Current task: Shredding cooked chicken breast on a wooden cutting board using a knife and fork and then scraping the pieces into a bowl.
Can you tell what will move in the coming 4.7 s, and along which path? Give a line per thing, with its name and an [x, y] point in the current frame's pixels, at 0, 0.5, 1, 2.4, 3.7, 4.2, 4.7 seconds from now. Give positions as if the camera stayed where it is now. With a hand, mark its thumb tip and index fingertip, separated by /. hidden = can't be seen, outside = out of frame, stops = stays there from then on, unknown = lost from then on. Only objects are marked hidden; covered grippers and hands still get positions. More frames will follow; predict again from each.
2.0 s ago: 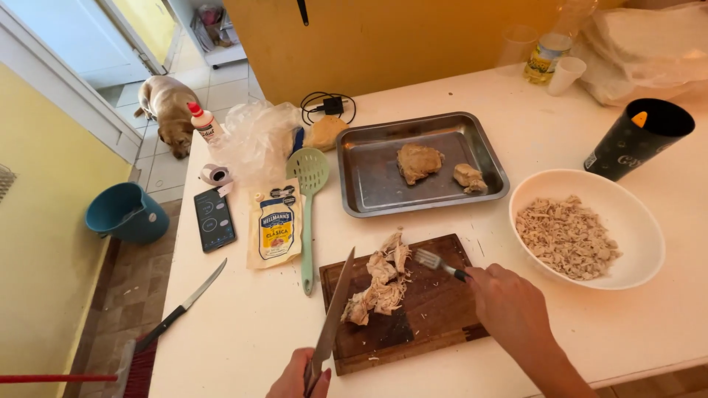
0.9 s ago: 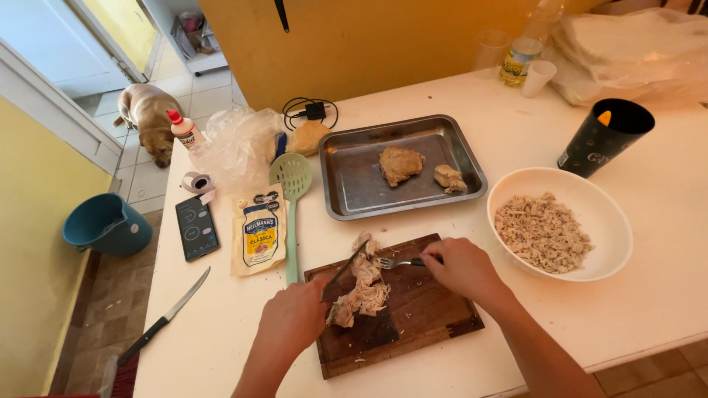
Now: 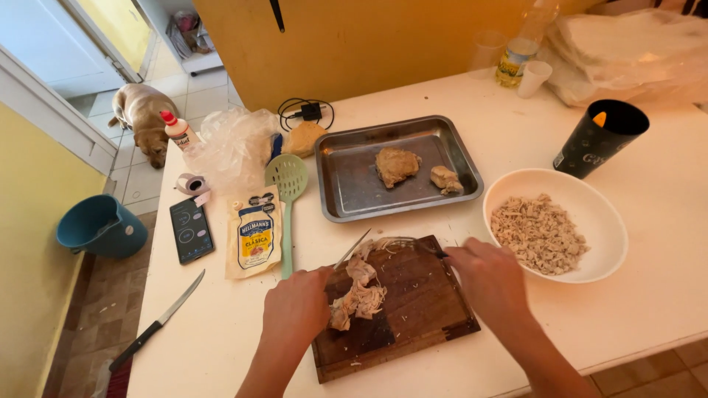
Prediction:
kitchen knife with long steel blade: [346, 255] [345, 255] [334, 283] [369, 340] hidden [378, 337] [351, 351]
fork with black handle: [418, 244] [400, 242] [449, 272] [479, 289] [453, 295] [452, 292] [451, 300]
cooked chicken breast piece: [379, 244] [376, 243] [398, 266] [430, 269] [400, 290] [414, 287] [416, 285]
left hand: [308, 298]/[327, 280] [310, 293]/[329, 269] [310, 336]/[316, 301] [349, 397]/[352, 354] unknown
right hand: [454, 259]/[445, 251] [434, 243]/[426, 252] [485, 289]/[479, 277] [521, 312]/[514, 297] [474, 318]/[474, 301] [490, 314]/[478, 305] [480, 325]/[476, 310]

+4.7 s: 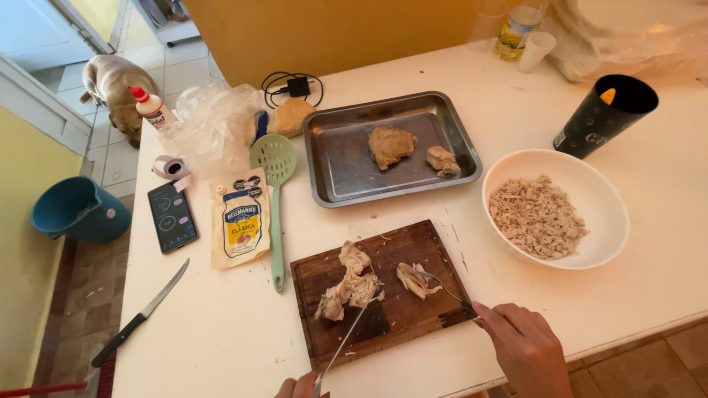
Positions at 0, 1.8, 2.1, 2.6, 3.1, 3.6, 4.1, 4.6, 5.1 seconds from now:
kitchen knife with long steel blade: [345, 341] [384, 334] [388, 329] [395, 312] [375, 335] [392, 320] [377, 329] [366, 320] [397, 308]
fork with black handle: [450, 293] [432, 312] [433, 311] [436, 305] [433, 306] [436, 309] [441, 312] stops
left hand: [329, 394]/[322, 375] [372, 385]/[370, 384] [367, 389]/[361, 382] [363, 357]/[362, 357] [336, 384]/[342, 383] [359, 359]/[361, 365] [342, 373]/[349, 374] [348, 382]/[338, 374] [358, 353]/[362, 354]
right hand: [480, 319]/[477, 304] [468, 361]/[463, 355] [464, 354]/[461, 354] [465, 357]/[460, 346] [464, 357]/[458, 347] [463, 358]/[458, 350] [471, 347]/[474, 354] [469, 339]/[473, 343] [471, 337]/[470, 336]

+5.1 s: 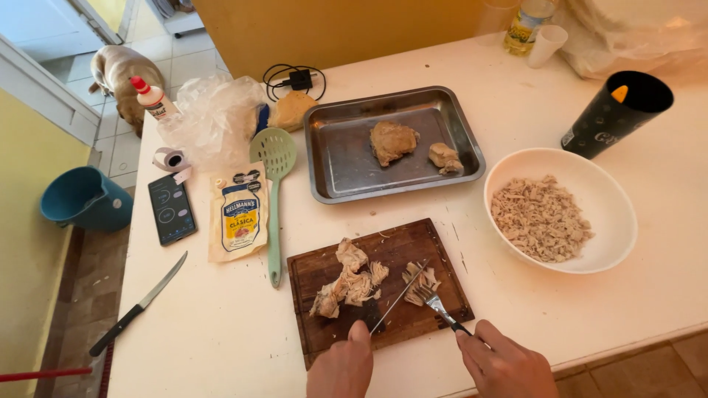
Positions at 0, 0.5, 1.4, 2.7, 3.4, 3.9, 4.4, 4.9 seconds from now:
kitchen knife with long steel blade: [393, 306] [404, 292] [387, 314] [376, 309] [360, 325] [379, 315] [398, 287] [366, 330]
fork with black handle: [440, 310] [438, 311] [445, 318] [430, 292] stops
cooked chicken breast piece: [419, 283] [421, 278] [423, 288] [405, 277] stops
left hand: [351, 350]/[356, 351] [364, 345]/[364, 338] [346, 356]/[354, 356] [343, 352]/[347, 355] [319, 384]/[326, 378] [346, 360]/[352, 361] [362, 340]/[368, 333] [328, 393]/[330, 387]
right hand: [466, 339]/[464, 337] [459, 338]/[465, 349] [475, 343]/[473, 344] [451, 318]/[457, 325] [445, 326]/[455, 333] [450, 325]/[457, 336] stops

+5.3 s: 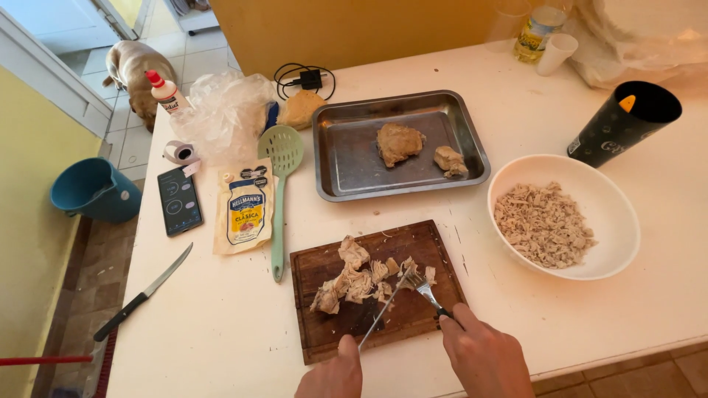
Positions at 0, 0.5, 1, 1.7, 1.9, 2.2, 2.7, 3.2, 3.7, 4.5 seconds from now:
kitchen knife with long steel blade: [378, 316] [380, 299] [385, 307] [383, 311] [386, 313] [399, 296] [383, 321] [377, 325] [385, 319] hidden
fork with black handle: [428, 295] [430, 294] [429, 297] [437, 302] [435, 300] [436, 299] [434, 301] [440, 302] [437, 305] [441, 295]
left hand: [346, 365]/[349, 366] [339, 364]/[350, 345] [347, 350]/[351, 352] [339, 381]/[347, 358] [352, 360]/[357, 358] [367, 344]/[371, 341] [353, 367]/[353, 368] [344, 378]/[340, 374] [346, 370]/[353, 365] unknown
right hand: [451, 325]/[456, 337] [447, 323]/[454, 330] [449, 324]/[457, 338] [462, 330]/[465, 336] [463, 328]/[469, 341] [462, 331]/[468, 339] [460, 333]/[462, 337] [468, 333]/[470, 341] [467, 334]/[465, 336] [463, 317]/[463, 312]

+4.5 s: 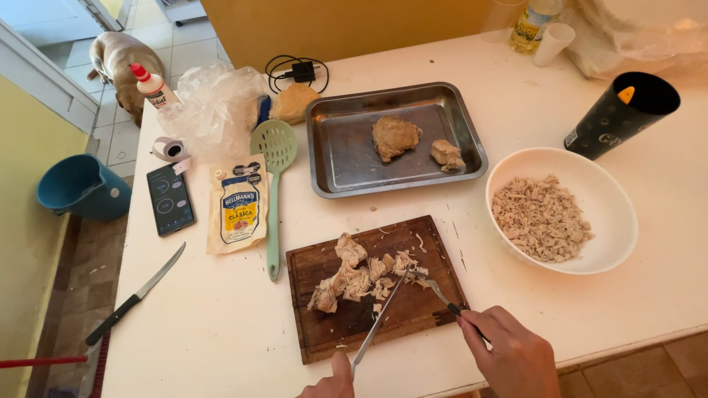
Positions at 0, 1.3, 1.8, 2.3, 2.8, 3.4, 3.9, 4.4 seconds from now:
kitchen knife with long steel blade: hidden [389, 306] [380, 316] [368, 320] [386, 294] [352, 317] [343, 313] [347, 311]
fork with black handle: [441, 295] [433, 305] [440, 304] [427, 298] [428, 304] [436, 263] [420, 293] [400, 292]
right hand: [465, 318]/[464, 313] [462, 331]/[460, 333] [469, 331]/[468, 334] [457, 321]/[457, 326] [455, 325]/[456, 332] [457, 285]/[455, 280] [446, 317]/[444, 312] [420, 312]/[434, 325]

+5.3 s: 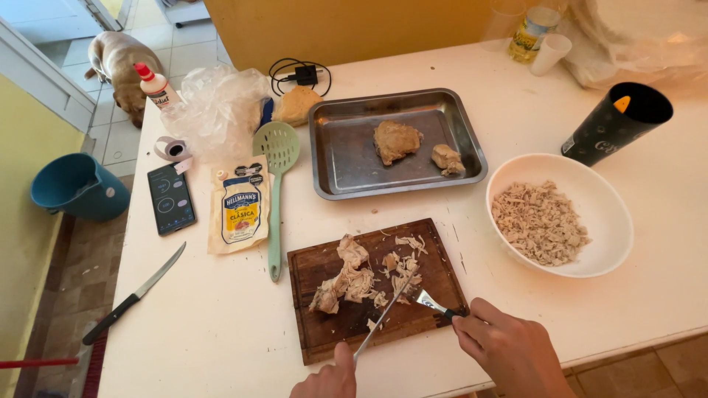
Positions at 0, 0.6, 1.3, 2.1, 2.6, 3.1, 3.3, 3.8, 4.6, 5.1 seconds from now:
kitchen knife with long steel blade: [377, 323] [384, 305] [374, 317] [348, 324] [352, 317] [385, 313] [386, 314] [394, 297] [388, 311] [400, 295]
fork with black handle: [434, 304] [430, 297] [433, 302] [411, 312] [423, 301] [438, 295] [437, 294] [438, 295] stops
left hand: [346, 369]/[342, 369] [344, 351]/[349, 351] [325, 379]/[332, 354] [306, 388]/[307, 378] [305, 381]/[311, 373] [338, 377]/[346, 361] [342, 366]/[350, 362] [347, 360]/[359, 344] [338, 369]/[350, 358] [347, 355]/[360, 341]
right hand: [460, 323]/[463, 330] [458, 320]/[465, 331] [464, 325]/[462, 325] [435, 335]/[445, 352] [444, 326]/[450, 331] [463, 313]/[472, 329] [462, 312]/[469, 327] [456, 315]/[469, 329] [463, 315]/[470, 331] [461, 319]/[472, 337]

